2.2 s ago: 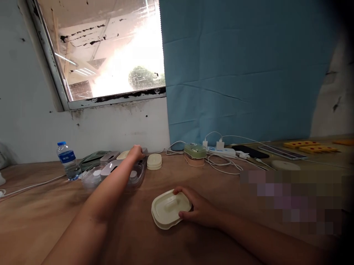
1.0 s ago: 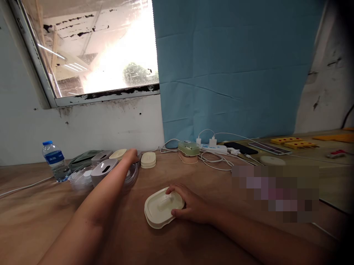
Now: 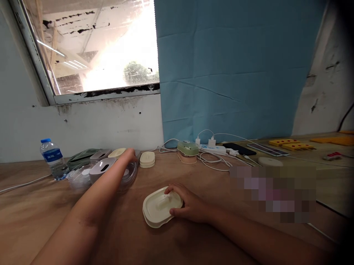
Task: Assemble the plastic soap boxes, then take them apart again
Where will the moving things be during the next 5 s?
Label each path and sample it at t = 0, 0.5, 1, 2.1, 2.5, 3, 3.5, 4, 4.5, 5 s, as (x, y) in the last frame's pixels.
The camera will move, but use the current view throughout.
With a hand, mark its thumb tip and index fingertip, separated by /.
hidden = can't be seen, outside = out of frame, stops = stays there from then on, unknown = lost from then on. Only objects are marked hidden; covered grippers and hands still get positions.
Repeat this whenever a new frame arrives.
cream soap box base: (161, 206) (163, 201) (151, 151) (146, 156) stops
green slotted soap box shell: (188, 149) (188, 149) (188, 149) (188, 149) (182, 148) (162, 181) (155, 210) (160, 209) stops
clear soap box lid: (188, 144) (188, 144) (188, 144) (188, 144) (182, 145) (161, 174) (154, 194) (121, 172) stops
left hand: (139, 157)/(137, 155) (152, 226)/(161, 216) (155, 161)/(154, 160) (158, 170)/(157, 161) (148, 201)/(151, 195) (148, 198)/(143, 178) (148, 198)/(148, 184) (126, 181)/(135, 172) (122, 179)/(125, 184) (124, 181)/(129, 178)
right hand: (172, 214)/(166, 196) (180, 202)/(170, 194) (183, 190)/(176, 186) (182, 192)/(175, 183) (181, 151)/(188, 142) (173, 188)/(172, 171) (176, 222)/(169, 179) (180, 227)/(168, 182) (181, 227)/(168, 184) (180, 225)/(169, 181)

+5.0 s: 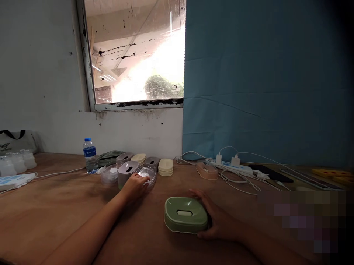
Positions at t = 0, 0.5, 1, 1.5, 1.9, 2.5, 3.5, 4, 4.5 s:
green slotted soap box shell: (185, 214) (185, 215) (190, 210) (178, 192) (172, 185) (182, 200) (159, 151) (155, 158) (157, 158)
cream soap box base: (184, 215) (183, 216) (188, 213) (185, 216) (185, 203) (190, 215) (192, 196) stops
left hand: (147, 184)/(151, 182) (149, 181)/(151, 181) (184, 241)/(185, 204) (173, 197)/(175, 201) (170, 194)/(171, 192) (181, 229)/(182, 201) (162, 158)/(161, 152) (156, 162)/(155, 158) (158, 160)/(157, 158)
right hand: (202, 238)/(190, 192) (204, 238)/(190, 195) (202, 226)/(196, 188) (208, 228)/(196, 186) (198, 218)/(193, 198) (200, 221)/(190, 207) (198, 213)/(194, 205) stops

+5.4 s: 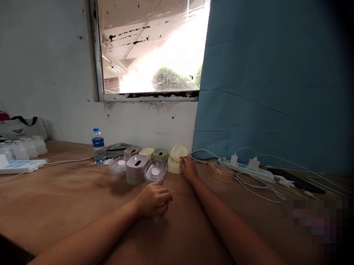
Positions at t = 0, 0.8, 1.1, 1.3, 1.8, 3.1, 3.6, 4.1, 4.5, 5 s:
pink slotted soap box shell: (220, 173) (220, 173) (217, 170) (217, 169) (210, 174) (203, 216) (201, 218) (200, 217) (200, 217) (200, 212)
clear soap box lid: (220, 169) (220, 169) (216, 167) (217, 166) (211, 171) (210, 213) (193, 191) (156, 172) stops
left hand: (166, 204)/(171, 203) (165, 205)/(171, 205) (165, 204)/(170, 204) (165, 204)/(170, 204) (166, 205)/(171, 205) (181, 243)/(194, 254) (174, 205)/(182, 205) (156, 176)/(159, 174) (173, 200)/(176, 185) (189, 235)/(182, 187)
right hand: (178, 161)/(178, 156) (183, 166)/(183, 158) (209, 168)/(216, 162) (212, 170)/(222, 164) (213, 176)/(219, 164) (216, 210)/(214, 199) (216, 196)/(214, 190) (211, 206)/(209, 203) (212, 245)/(196, 207) (209, 243)/(197, 218)

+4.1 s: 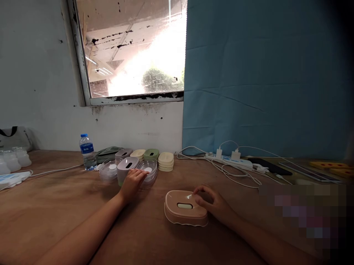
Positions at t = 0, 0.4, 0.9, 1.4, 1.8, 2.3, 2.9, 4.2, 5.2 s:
pink slotted soap box shell: (186, 208) (185, 208) (185, 203) (202, 178) (202, 173) (205, 170) (197, 174) (165, 178) (165, 178)
cream soap box base: (185, 208) (184, 209) (183, 206) (183, 210) (180, 202) (170, 175) (170, 157) (167, 154) (167, 154)
left hand: (146, 176)/(150, 174) (162, 197)/(164, 182) (177, 226)/(170, 183) (167, 217)/(173, 210) (166, 214)/(176, 212) (174, 185)/(176, 186) (169, 159)/(172, 155) (159, 191)/(158, 190) (160, 205)/(156, 208)
right hand: (196, 197)/(195, 195) (198, 231)/(183, 200) (194, 230)/(184, 209) (211, 176)/(201, 182) (203, 184)/(200, 182) (202, 181)/(201, 173) (197, 191)/(195, 179) (201, 207)/(198, 202) (210, 202)/(220, 210)

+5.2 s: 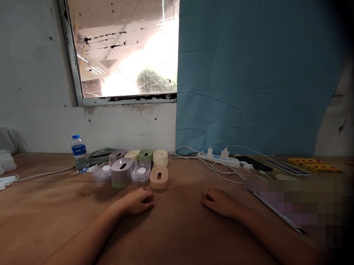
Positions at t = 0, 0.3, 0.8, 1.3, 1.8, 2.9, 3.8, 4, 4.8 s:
pink slotted soap box shell: (159, 177) (159, 177) (159, 177) (159, 177) (166, 176) (178, 207) (181, 203) (187, 209) (181, 199)
cream soap box base: (160, 155) (160, 155) (160, 155) (160, 155) (160, 155) (160, 155) (164, 155) (173, 147) (178, 214)
left hand: (154, 204)/(150, 207) (153, 204)/(149, 206) (154, 204)/(150, 206) (159, 191)/(162, 187) (167, 189)/(168, 184) (141, 178)/(145, 173) (168, 156)/(166, 154) (170, 157)/(170, 155) (163, 206)/(162, 179)
right hand: (201, 199)/(210, 205) (201, 199)/(209, 205) (202, 200)/(209, 205) (201, 199)/(210, 205) (202, 200)/(211, 204) (197, 223)/(185, 204) (195, 225)/(189, 205) (202, 227)/(196, 209) (192, 213)/(192, 202)

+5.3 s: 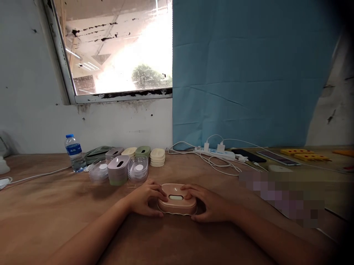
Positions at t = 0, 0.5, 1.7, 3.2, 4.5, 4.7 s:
clear soap box lid: (138, 168) (139, 167) (161, 173) (173, 193) (171, 196) (172, 195)
left hand: (162, 219)/(170, 203) (136, 172)/(142, 168) (145, 167)/(141, 165) (161, 191)/(162, 183) (157, 192)/(159, 183) (157, 194)/(160, 184)
right hand: (196, 220)/(187, 201) (196, 217)/(188, 201) (190, 206)/(187, 173) (187, 210)/(178, 185) (186, 223)/(175, 187) (188, 223)/(176, 186)

